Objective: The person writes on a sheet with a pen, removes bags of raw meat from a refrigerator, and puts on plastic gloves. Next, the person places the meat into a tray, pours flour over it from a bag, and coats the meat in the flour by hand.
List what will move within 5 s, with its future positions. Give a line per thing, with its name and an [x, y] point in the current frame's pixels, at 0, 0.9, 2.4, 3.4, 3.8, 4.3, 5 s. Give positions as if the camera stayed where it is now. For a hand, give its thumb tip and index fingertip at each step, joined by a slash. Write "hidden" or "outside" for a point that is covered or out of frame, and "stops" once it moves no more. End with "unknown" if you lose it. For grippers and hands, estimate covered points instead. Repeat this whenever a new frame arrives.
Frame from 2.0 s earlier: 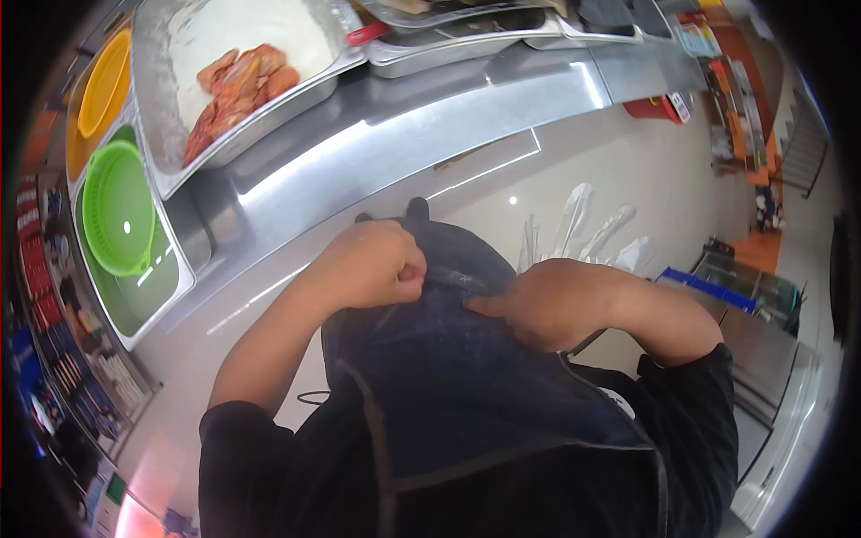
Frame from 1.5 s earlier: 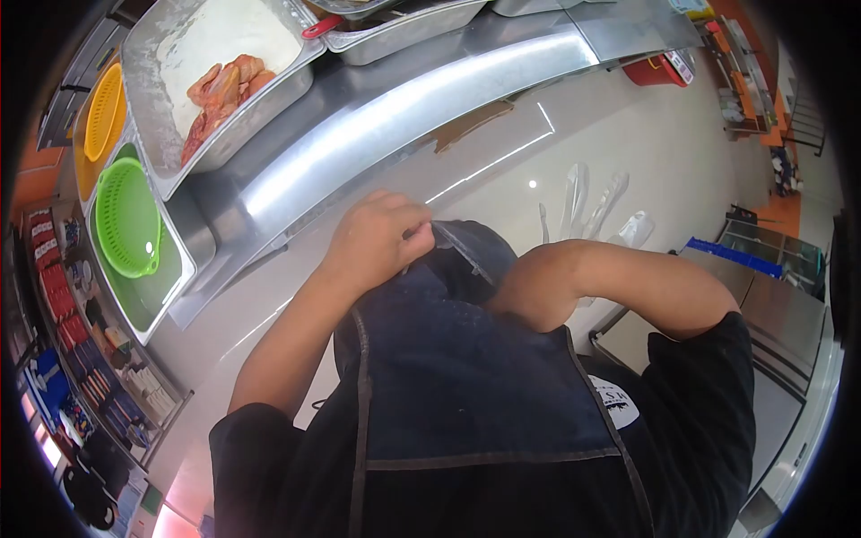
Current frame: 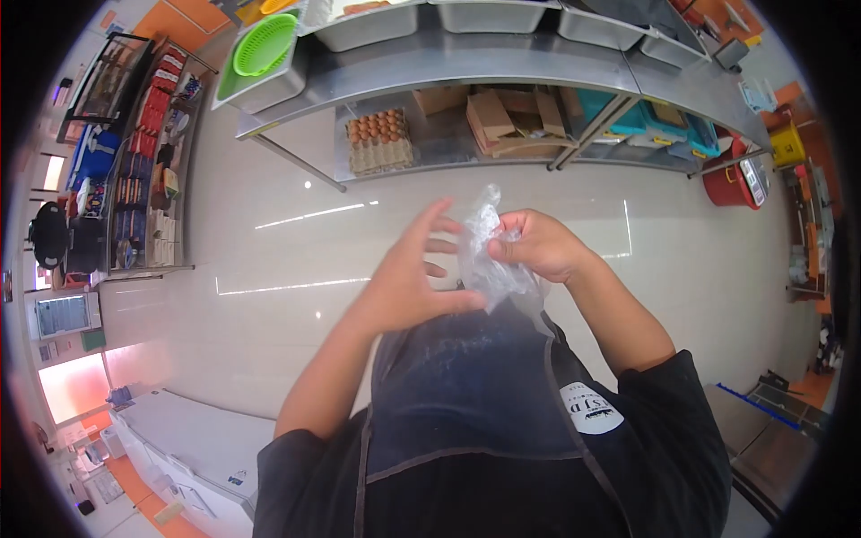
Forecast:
clear plastic glove: [511, 276] [327, 398] [196, 298] [126, 204] [123, 179] [112, 150] [114, 151]
left hand: [468, 271]/[452, 223] [273, 402]/[272, 381] [179, 350]/[168, 336] [102, 219]/[114, 194] [104, 187]/[118, 166] [92, 186]/[99, 163] [93, 186]/[104, 158]
right hand: [489, 245]/[490, 248] [333, 393]/[313, 386] [216, 313]/[196, 322] [130, 204]/[120, 205] [124, 179]/[117, 180] [114, 146]/[112, 143] [109, 177]/[106, 170]

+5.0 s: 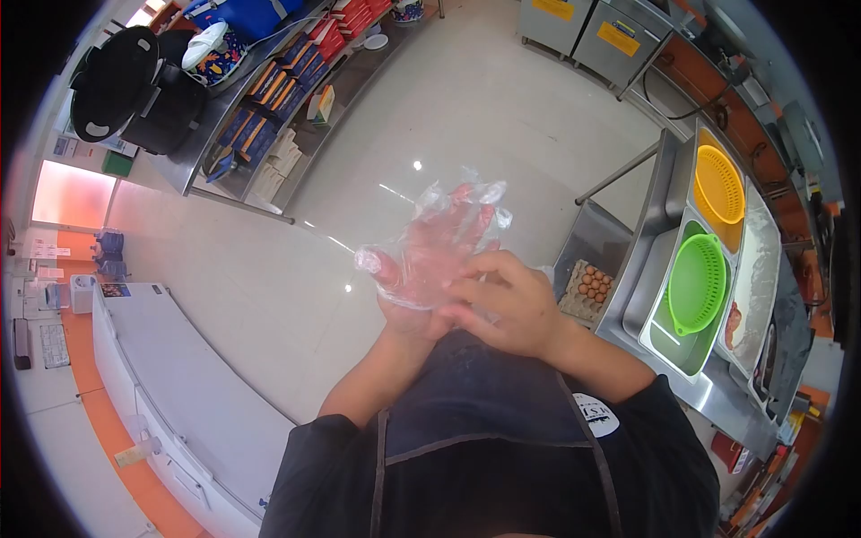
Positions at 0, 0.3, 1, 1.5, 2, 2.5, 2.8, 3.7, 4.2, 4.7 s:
clear plastic glove: [535, 289] [523, 285] [542, 315] [482, 346] [492, 352] [501, 332] [486, 269] [472, 288] [472, 277] [447, 298]
left hand: [355, 258]/[437, 196] [361, 279]/[459, 215] [369, 301]/[454, 248] [344, 315]/[419, 237] [421, 285]/[423, 246] [428, 265]/[410, 239] [394, 238]/[408, 224] [372, 254]/[388, 219] [372, 256]/[370, 231] [383, 278]/[395, 232]
right hand: [454, 312]/[455, 284] [483, 225]/[482, 193] [477, 254]/[473, 235] [452, 365]/[454, 335] [457, 275]/[456, 267] [473, 250]/[471, 249] [477, 266]/[471, 252] [460, 271]/[455, 251] [447, 268]/[449, 256] [435, 293]/[425, 282]

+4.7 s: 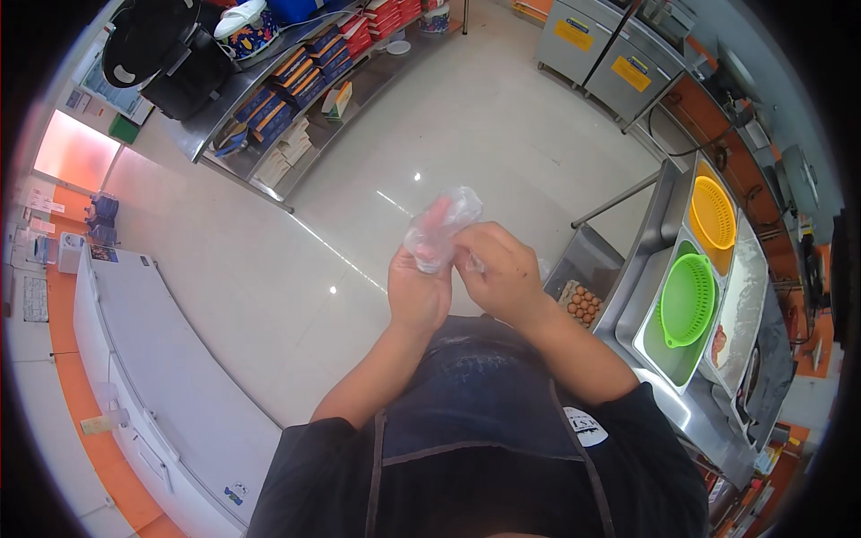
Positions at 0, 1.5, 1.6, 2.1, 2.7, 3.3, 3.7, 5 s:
clear plastic glove: [475, 265] [431, 325] [510, 302] [419, 327] hidden hidden [472, 252] [593, 7]
left hand: [420, 234]/[431, 200] [370, 230]/[419, 205] [360, 235]/[409, 208] [344, 246]/[390, 197] [332, 253]/[389, 201] [394, 190]/[438, 195] [433, 152]/[464, 164] outside/[567, 15]
right hand: [463, 260]/[456, 246] [438, 320]/[418, 308] [435, 321]/[416, 308] [436, 321]/[413, 314] [438, 325]/[411, 318] [436, 279]/[421, 275] [445, 215]/[440, 214] outside

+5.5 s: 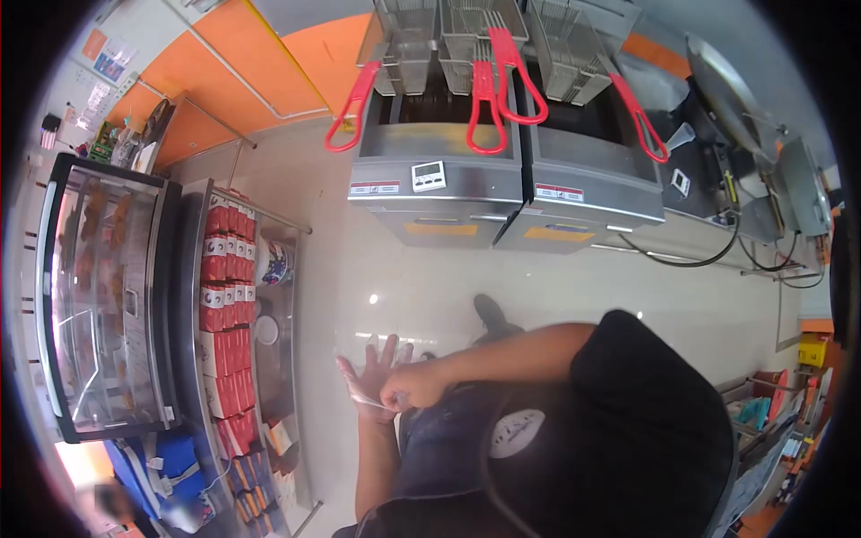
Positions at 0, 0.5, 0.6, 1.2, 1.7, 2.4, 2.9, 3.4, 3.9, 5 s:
clear plastic glove: hidden hidden hidden hidden hidden [452, 320] [413, 393] [360, 401] [408, 411] [473, 320]
left hand: [333, 362]/[372, 338] [351, 356]/[337, 333] [358, 325]/[350, 313] [379, 282]/[408, 263] [350, 281]/[369, 246] [309, 391]/[315, 333] [295, 434]/[307, 384] [296, 450]/[303, 401] [280, 465]/[269, 416] [353, 369]/[365, 357]
right hand: [402, 408]/[400, 410] [425, 354]/[415, 345] [426, 346]/[416, 341] [449, 322]/[443, 324] [455, 310]/[449, 309] [411, 413]/[388, 388] [354, 386]/[347, 382] [343, 417]/[342, 405] [389, 480]/[382, 480] [466, 262]/[463, 264]

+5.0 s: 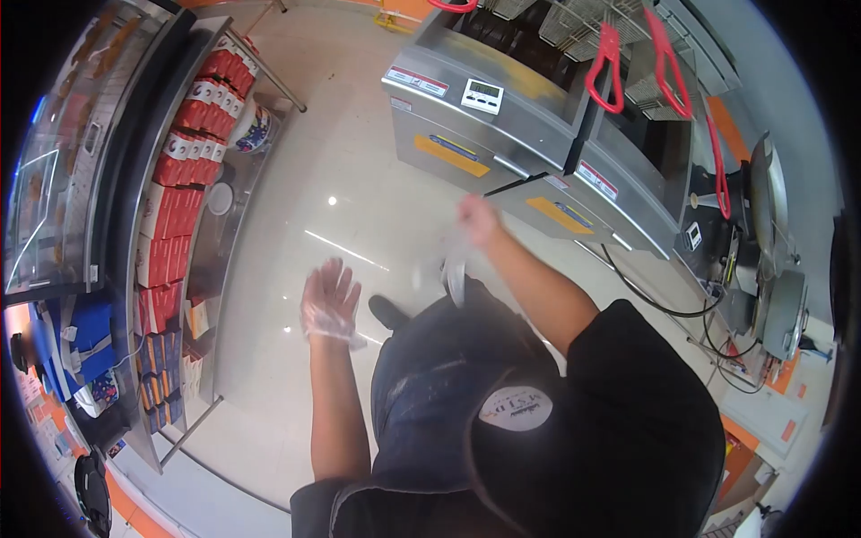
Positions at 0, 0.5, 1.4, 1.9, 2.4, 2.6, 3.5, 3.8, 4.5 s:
clear plastic glove: [455, 262] [469, 217] [460, 185] [442, 170] [450, 175] [444, 173] [446, 245] [428, 323] [659, 221]
steel fryer door with yellow label: [451, 159] [432, 167] [333, 186] [333, 186] [333, 186] [333, 186] [325, 169] [351, 171] [489, 136]
left hand: [313, 272]/[330, 261] [366, 253]/[378, 255] [317, 181]/[311, 177] [322, 180]/[314, 177] [322, 182]/[313, 180] [322, 183]/[312, 180] [304, 166]/[291, 167] [341, 205]/[355, 215] [399, 200]/[408, 208]
right hand: [472, 200]/[468, 200] [505, 213]/[488, 206] [454, 145]/[465, 149] [454, 141]/[449, 148] [453, 142]/[462, 149] [453, 143]/[456, 147] [454, 231]/[454, 233] [413, 307]/[415, 300] [713, 125]/[681, 112]

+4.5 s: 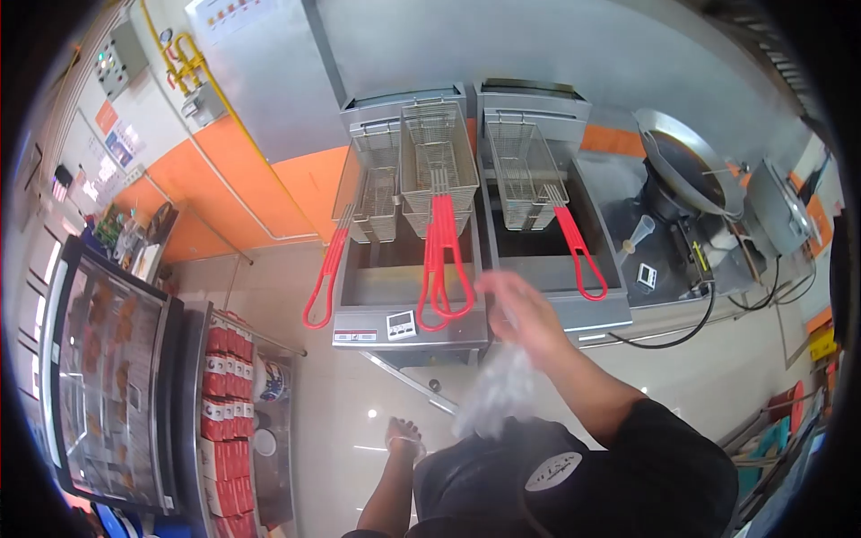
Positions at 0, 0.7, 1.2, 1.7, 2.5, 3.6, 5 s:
clear plastic glove: [495, 390] [464, 332] [673, 338] [684, 275] [675, 288] [706, 396] [737, 520]
wire fryer basket with red handle: [437, 159] [473, 133] [606, 115] [589, 157] [608, 163] [662, 193] hidden
metal tongs: hidden hidden hidden [424, 180] [438, 120] [653, 185] hidden
left hand: [392, 418]/[404, 419] [275, 411]/[271, 402] [395, 200]/[388, 189] [404, 201]/[394, 199] [419, 102]/[395, 115] [664, 200]/[646, 177] [749, 498]/[745, 495]
right hand: [503, 279]/[483, 286] [466, 213]/[455, 218] [691, 224]/[670, 225] [672, 215]/[658, 218] [653, 231]/[634, 237] [750, 392]/[749, 362] outside

